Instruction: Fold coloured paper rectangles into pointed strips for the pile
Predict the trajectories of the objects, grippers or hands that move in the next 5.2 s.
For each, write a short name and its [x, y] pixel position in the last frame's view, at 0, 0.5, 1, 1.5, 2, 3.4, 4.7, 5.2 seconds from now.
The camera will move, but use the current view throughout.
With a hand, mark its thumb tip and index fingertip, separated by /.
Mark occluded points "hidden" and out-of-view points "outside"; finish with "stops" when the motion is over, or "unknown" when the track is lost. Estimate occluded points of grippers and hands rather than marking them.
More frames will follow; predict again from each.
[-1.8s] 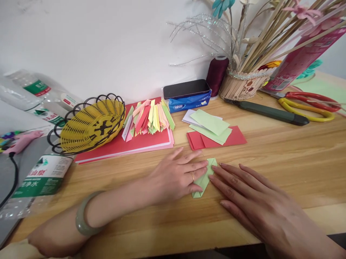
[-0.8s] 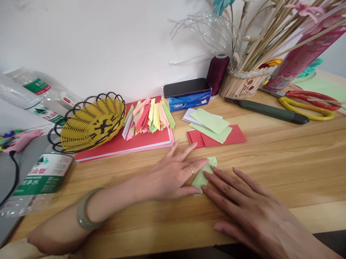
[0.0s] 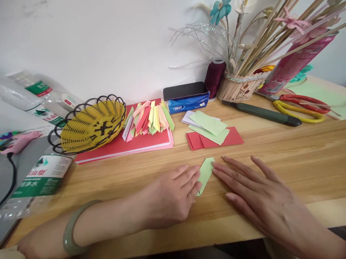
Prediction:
left hand: [196, 197]/[201, 182] [195, 205]/[203, 185] [191, 213]/[200, 192] [191, 224]/[195, 208] [194, 187]/[193, 192] [191, 177]/[186, 179] [190, 203]/[192, 185] [189, 207]/[192, 187]
right hand: [226, 194]/[213, 170] [212, 212]/[201, 175] [212, 214]/[200, 177] [212, 216]/[199, 181] [226, 185]/[213, 178] [209, 164]/[216, 166] [215, 202]/[204, 171] [202, 227]/[190, 181]

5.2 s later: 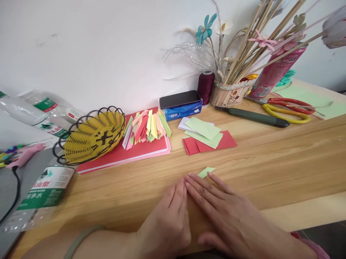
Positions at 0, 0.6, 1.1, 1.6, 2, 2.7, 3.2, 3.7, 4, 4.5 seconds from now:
light green folded paper strip: [201, 176] [199, 180] [185, 161] [184, 158] [185, 159] [148, 123] stops
light green paper rectangle: [203, 128] [203, 128] [203, 128] [203, 128] [203, 128] [203, 127] [198, 135] [202, 170] [206, 186] [206, 182]
left hand: [187, 211]/[190, 191] [190, 193]/[191, 186] [182, 161]/[180, 154] [177, 154]/[170, 144] [173, 155]/[175, 153] [153, 134]/[154, 134] [181, 164]/[183, 162] [190, 177]/[188, 180] [203, 198]/[195, 187] [192, 185]/[193, 185]
right hand: [201, 231]/[188, 185] [216, 185]/[202, 176] [194, 165]/[197, 178] [188, 165]/[195, 181] [194, 162]/[199, 176] [209, 138]/[208, 144] [217, 144]/[203, 141] [221, 179]/[216, 184] [227, 184]/[222, 189] [220, 175]/[225, 182]

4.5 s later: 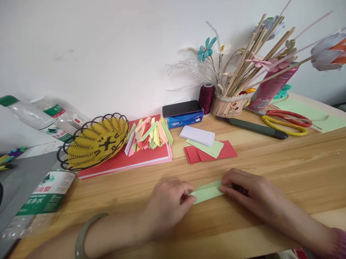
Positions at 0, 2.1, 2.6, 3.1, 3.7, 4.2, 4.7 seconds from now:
light green paper rectangle: [207, 192] [206, 181] [208, 184] [209, 182] [206, 190] [216, 184] [231, 165]
left hand: [192, 195]/[194, 195] [186, 187]/[193, 195] [188, 187]/[194, 195] [198, 189]/[199, 193] [180, 211]/[191, 190] [212, 194]/[209, 191] [223, 160]/[225, 168]

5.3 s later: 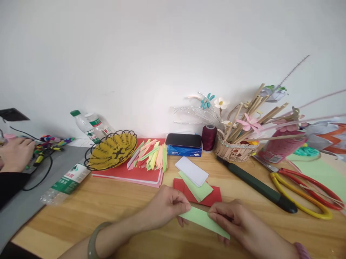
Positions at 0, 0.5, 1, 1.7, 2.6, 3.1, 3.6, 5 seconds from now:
light green paper rectangle: [204, 220] [192, 194] [189, 207] [203, 207] [196, 192] [197, 194] [195, 199] [189, 200]
light green paper rectangle: [197, 188] [196, 175] stops
left hand: [192, 206]/[188, 217] [181, 185]/[184, 188] [191, 201]/[189, 208] [191, 203]/[192, 206] [187, 185]/[183, 192] [185, 185]/[186, 191] [183, 194]/[187, 198] [193, 196]/[195, 203]
right hand: [207, 212]/[216, 234] [201, 185]/[194, 182] unknown

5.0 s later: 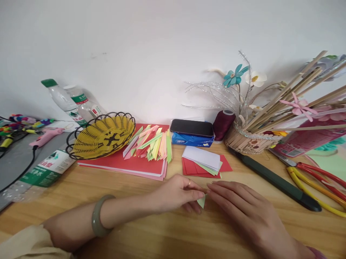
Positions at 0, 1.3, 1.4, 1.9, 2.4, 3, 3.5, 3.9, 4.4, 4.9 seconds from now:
light green paper rectangle: [204, 199] [211, 189] [211, 189] [210, 195] [212, 191] [210, 194] [211, 193] [210, 195] [210, 193] [210, 192]
left hand: [214, 195]/[209, 201] [212, 189]/[207, 191] [212, 190]/[206, 192] [195, 188]/[201, 183] [198, 205]/[196, 205] [193, 213]/[193, 212] [192, 216]/[190, 220] [194, 216]/[192, 219] [193, 219]/[191, 218] [195, 218]/[199, 212]
right hand: [227, 209]/[206, 193] [240, 213]/[213, 193] [236, 212]/[212, 195] [226, 207]/[213, 202] [218, 202]/[212, 202] [211, 212]/[212, 220] [210, 203]/[211, 213] [211, 208]/[209, 211] [210, 209]/[210, 215] [212, 203]/[213, 213]

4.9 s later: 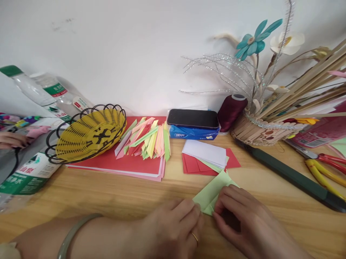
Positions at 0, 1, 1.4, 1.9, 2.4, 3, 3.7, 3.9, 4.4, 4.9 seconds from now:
light green paper rectangle: [216, 194] [216, 193] [219, 195] [215, 205] [230, 241] [216, 240] stops
left hand: [198, 229]/[203, 218] [197, 227]/[201, 220] [194, 213]/[195, 208] [197, 207]/[197, 204] [200, 214]/[206, 207] [197, 211]/[203, 205] [201, 213]/[202, 208] [201, 214]/[207, 208] [200, 215]/[207, 208] [199, 216]/[209, 205]
right hand: [218, 207]/[219, 219] [217, 208]/[220, 215] [230, 221]/[209, 224] [225, 218]/[208, 212] [222, 205]/[222, 210] [224, 208]/[216, 209] [237, 226]/[211, 209] [240, 227]/[211, 211] [224, 206]/[205, 199] [232, 214]/[214, 214]

